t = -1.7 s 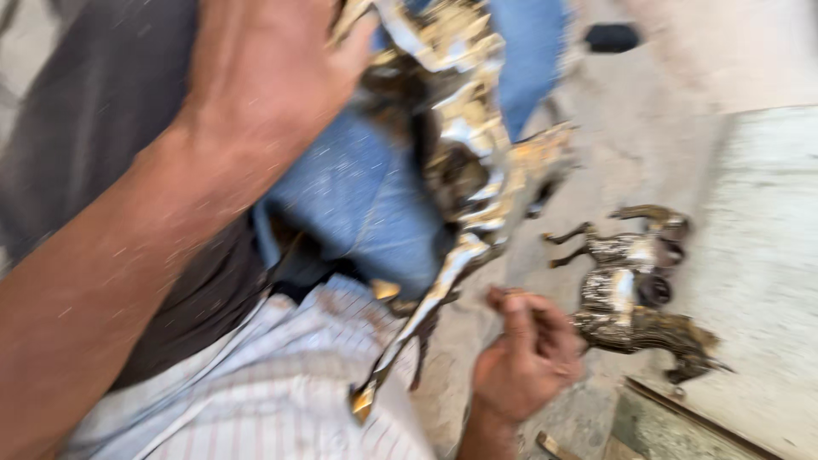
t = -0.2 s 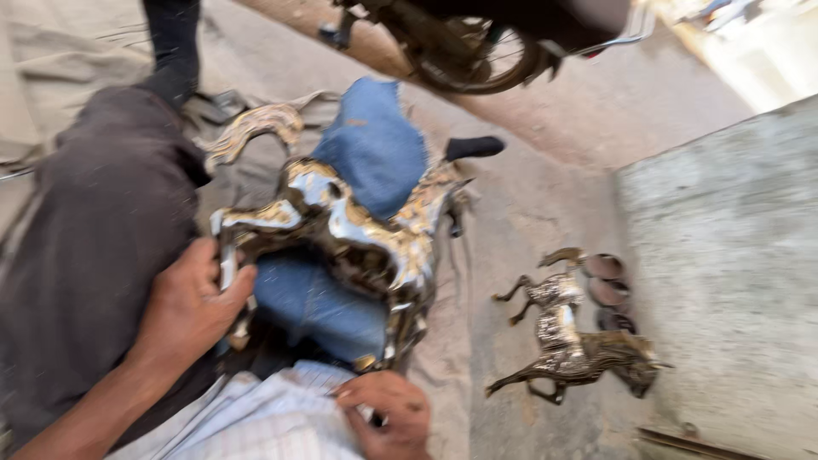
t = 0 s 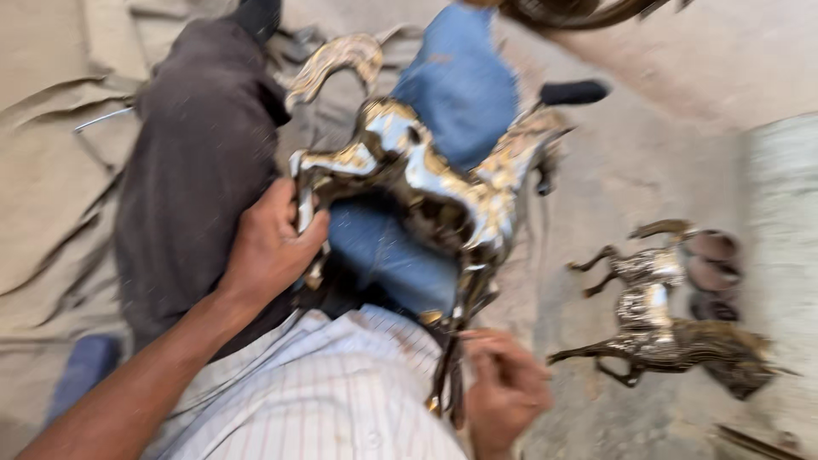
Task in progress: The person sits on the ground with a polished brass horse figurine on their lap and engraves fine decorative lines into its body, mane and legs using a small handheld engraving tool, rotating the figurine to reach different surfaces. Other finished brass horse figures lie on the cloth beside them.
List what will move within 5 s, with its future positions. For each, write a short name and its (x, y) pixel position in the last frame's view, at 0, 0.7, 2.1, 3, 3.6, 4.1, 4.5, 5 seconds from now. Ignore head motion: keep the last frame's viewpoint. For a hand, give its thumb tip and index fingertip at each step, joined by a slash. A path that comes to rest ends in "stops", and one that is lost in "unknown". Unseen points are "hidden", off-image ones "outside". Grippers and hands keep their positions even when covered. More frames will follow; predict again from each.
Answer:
large polished brass horse figurine: (435, 192) (432, 195) (440, 195) (439, 191) (451, 144) (475, 145) (487, 156) (481, 159)
wooden-handled engraving tool: (501, 355) (521, 348) (518, 368) (474, 338) (580, 220) (579, 291) (493, 268) (518, 286)
left hand: (324, 216)/(299, 217) (311, 225)/(298, 211) (317, 220)/(304, 212) (327, 217)/(313, 215) (414, 249)/(399, 252) (472, 277)/(468, 277) (468, 380)/(457, 366) (418, 223)/(412, 220)
right hand: (471, 345)/(480, 342) (494, 328)/(508, 327) (486, 349)/(498, 349) (446, 333)/(469, 324) (557, 230)/(555, 221) (551, 268)/(575, 279) (470, 249)/(486, 260) (487, 265)/(503, 274)

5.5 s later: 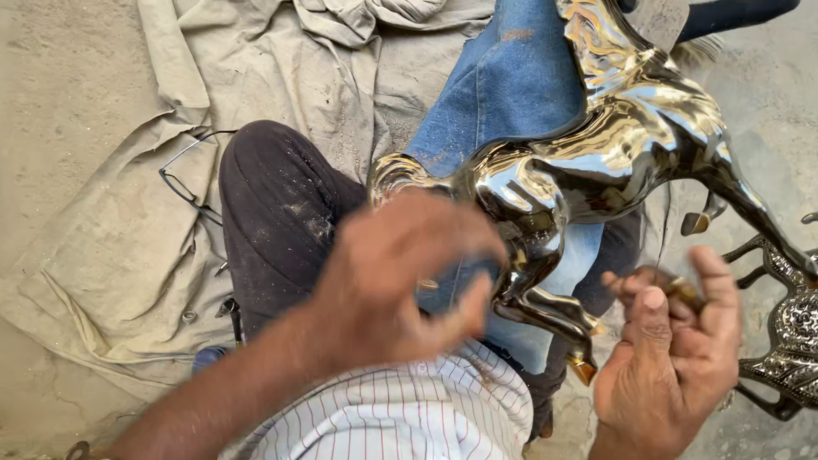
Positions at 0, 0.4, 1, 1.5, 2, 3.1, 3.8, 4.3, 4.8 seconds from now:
large polished brass horse figurine: (594, 166) (601, 164) (587, 185) (587, 192) (585, 189) (593, 180) (596, 172) stops
wooden-handled engraving tool: (677, 291) (638, 315) (648, 287) (652, 289) (644, 297) (672, 284) (677, 328) (678, 341) (671, 355)
left hand: (496, 290)/(501, 256) (469, 238)/(449, 190) (458, 287)/(445, 230) (457, 297)/(445, 234) (460, 296)/(447, 234) (474, 284)/(451, 228) (481, 277)/(447, 240) (488, 278)/(449, 241) (493, 271)/(452, 234)
right hand: (644, 288)/(687, 257) (595, 290)/(614, 285) (608, 256)/(625, 253) (617, 255)/(627, 248) (604, 257)/(622, 250) (607, 272)/(626, 258) (613, 310)/(628, 295) (615, 321)/(627, 312) (603, 329)/(616, 320)

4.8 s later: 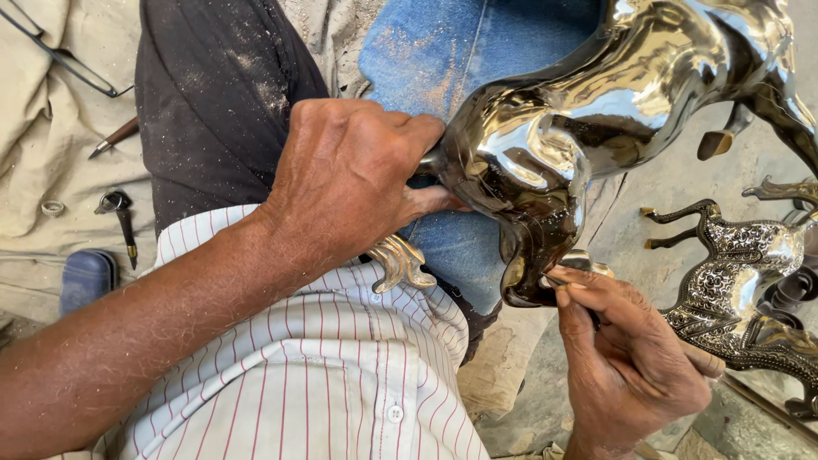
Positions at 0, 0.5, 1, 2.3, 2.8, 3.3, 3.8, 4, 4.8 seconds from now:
wooden-handled engraving tool: (633, 323) (642, 301) (655, 298) (658, 242) (646, 247) (660, 243) (679, 250) (675, 262) (648, 317)
left hand: (462, 207)/(420, 152) (464, 206)/(414, 153) (463, 201)/(409, 152) (440, 214)/(428, 150) (446, 214)/(422, 157) (448, 214)/(421, 160) (452, 212)/(418, 162) stops
right hand: (567, 287)/(585, 280) (563, 297)/(578, 279) (581, 306)/(591, 295) (627, 194)/(640, 190) (609, 202)/(632, 196) (607, 198)/(627, 199) (609, 215)/(636, 202) (606, 222)/(629, 215) (589, 273)/(609, 273)

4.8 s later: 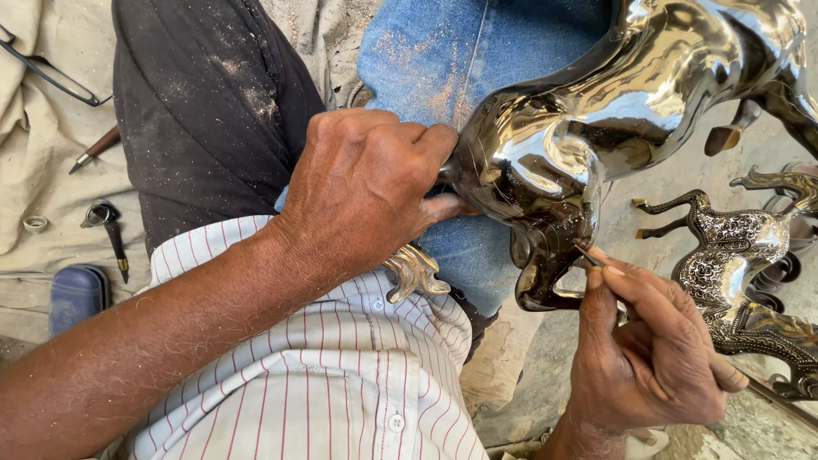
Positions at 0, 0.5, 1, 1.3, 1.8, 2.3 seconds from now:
wooden-handled engraving tool: (658, 313) (642, 334) (660, 323) (657, 322) (656, 324) (665, 315)
left hand: (464, 218)/(425, 167) (468, 213)/(430, 160) (476, 211)/(434, 154) (480, 214)/(440, 147) (480, 211)/(441, 144) (473, 214)/(432, 149)
right hand: (597, 271)/(618, 271) (584, 290)/(603, 292) (587, 279)/(612, 282) (585, 278)/(605, 277) (579, 291)/(600, 283) (571, 309)/(585, 292)

